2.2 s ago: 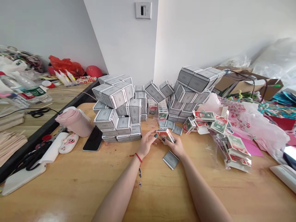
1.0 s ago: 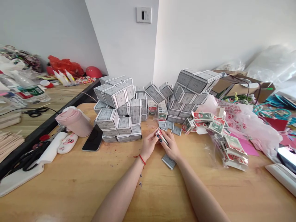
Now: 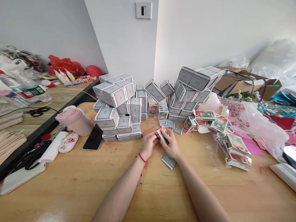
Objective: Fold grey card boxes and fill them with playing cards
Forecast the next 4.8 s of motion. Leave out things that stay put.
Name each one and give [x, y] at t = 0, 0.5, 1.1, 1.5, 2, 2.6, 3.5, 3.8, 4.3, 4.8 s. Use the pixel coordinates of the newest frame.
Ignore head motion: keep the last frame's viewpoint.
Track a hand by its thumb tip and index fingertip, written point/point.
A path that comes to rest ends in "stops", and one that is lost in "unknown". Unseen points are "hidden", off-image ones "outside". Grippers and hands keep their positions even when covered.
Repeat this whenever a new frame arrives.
right hand: [161, 140]/[160, 129] [160, 140]/[159, 130] [160, 140]/[158, 129] [162, 140]/[160, 129] [167, 136]/[163, 129] [168, 139]/[162, 136] [162, 142]/[163, 131] stops

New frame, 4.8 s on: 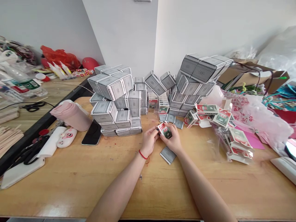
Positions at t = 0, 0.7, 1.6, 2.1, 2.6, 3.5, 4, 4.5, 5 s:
red and green playing card pack: [165, 130] [166, 130] [165, 130] [167, 131] [176, 128] [171, 127] [171, 130] [173, 131] [174, 130]
left hand: [160, 130]/[162, 126] [159, 130]/[158, 130] [159, 130]/[160, 131] [160, 131]/[160, 131] [158, 131]/[158, 130] [157, 132]/[159, 131] [153, 125]/[154, 125] [156, 129]/[156, 129] [162, 139]/[165, 137]
right hand: [162, 135]/[164, 124] [163, 134]/[165, 123] [164, 133]/[165, 124] [166, 132]/[168, 124] [181, 126]/[175, 122] [172, 128]/[172, 128] [172, 128]/[172, 125] [174, 128]/[175, 123] [176, 127]/[177, 122]

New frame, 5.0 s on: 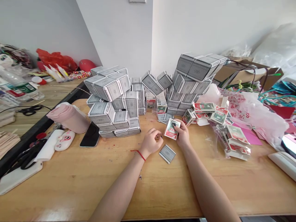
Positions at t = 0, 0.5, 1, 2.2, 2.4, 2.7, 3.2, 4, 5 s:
clear plastic wrapper: hidden hidden hidden [168, 139] [168, 140] [174, 143] [163, 134] [158, 129] [160, 139]
left hand: [161, 138]/[164, 136] [167, 139]/[166, 135] [168, 140]/[167, 140] [168, 141]/[169, 142] [168, 141]/[168, 143] [171, 146]/[171, 147] [161, 137]/[161, 135] [150, 129]/[152, 127] [142, 123]/[149, 122]
right hand: [174, 126]/[175, 121] [175, 126]/[174, 121] [173, 127]/[173, 122] [173, 127]/[172, 123] [173, 127]/[173, 123] [177, 123]/[178, 124] [179, 124]/[180, 122] [165, 131]/[163, 133] [164, 138]/[162, 140]

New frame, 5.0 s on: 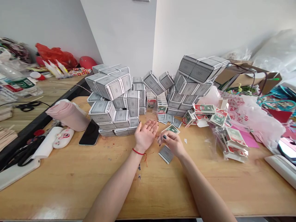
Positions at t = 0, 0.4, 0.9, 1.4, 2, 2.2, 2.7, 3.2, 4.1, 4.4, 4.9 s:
red and green playing card pack: [171, 131] [171, 131] [171, 131] [169, 132] [168, 130] [170, 130] [169, 131] [169, 131] [170, 131] [170, 132] [165, 136]
clear plastic wrapper: [160, 139] [177, 127] hidden hidden hidden hidden hidden hidden hidden hidden hidden
left hand: [142, 123]/[150, 122] [143, 122]/[152, 120] [160, 133]/[162, 128] [172, 145]/[166, 129] [166, 137]/[162, 123] [163, 133]/[161, 122] [162, 134]/[163, 125] [162, 134]/[163, 125] [161, 132]/[162, 126] [163, 134]/[163, 126] [165, 138]/[165, 129]
right hand: [164, 138]/[162, 140] [177, 126]/[175, 129] [217, 96]/[220, 98] [173, 132]/[169, 125] [174, 128]/[171, 126] [174, 129]/[172, 127] [173, 130]/[171, 127] [173, 130]/[171, 127] [173, 130]/[171, 127] [173, 130]/[171, 127] [167, 133]/[167, 130]

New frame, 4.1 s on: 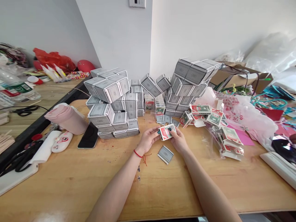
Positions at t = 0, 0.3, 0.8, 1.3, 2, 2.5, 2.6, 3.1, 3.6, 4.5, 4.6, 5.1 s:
red and green playing card pack: [167, 132] [168, 132] [163, 137] [165, 133] [167, 132] [167, 133] [167, 133] [167, 134] [167, 134] [167, 135] [166, 136] [163, 136]
left hand: [159, 133]/[160, 127] [161, 135]/[161, 127] [163, 139]/[163, 130] [165, 136]/[164, 133] [166, 138]/[165, 134] [164, 136]/[165, 136] [164, 136]/[165, 136] [164, 137]/[165, 136] [164, 137]/[165, 136] [164, 137]/[166, 138] [165, 138]/[165, 137] [163, 136]/[161, 136]
right hand: [171, 130]/[169, 128] [171, 130]/[169, 128] [166, 134]/[165, 131] [170, 131]/[168, 128] [171, 130]/[170, 128] [171, 130]/[172, 123] [171, 130]/[171, 123] [171, 130]/[171, 123] [171, 131]/[171, 124] [172, 130]/[170, 126] [170, 131]/[167, 128] [165, 132]/[161, 140]

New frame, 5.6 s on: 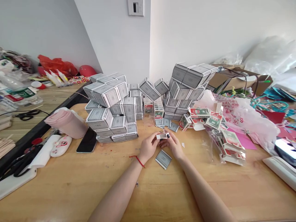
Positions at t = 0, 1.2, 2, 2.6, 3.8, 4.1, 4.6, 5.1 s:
red and green playing card pack: [163, 136] [161, 137] [159, 138] [160, 137] [159, 138] [160, 136] [163, 129] [163, 129]
left hand: [159, 140]/[161, 134] [161, 142]/[161, 135] [157, 138]/[156, 131] [154, 136]/[157, 131] [154, 133]/[155, 137] [154, 133]/[155, 133] [158, 136]/[157, 128] [158, 137]/[158, 129]
right hand: [167, 136]/[163, 130] [167, 144]/[163, 131] [166, 143]/[164, 131] [165, 143]/[165, 133] [165, 142]/[163, 136] [168, 139]/[164, 131] [169, 138]/[170, 128] [169, 138]/[167, 131]

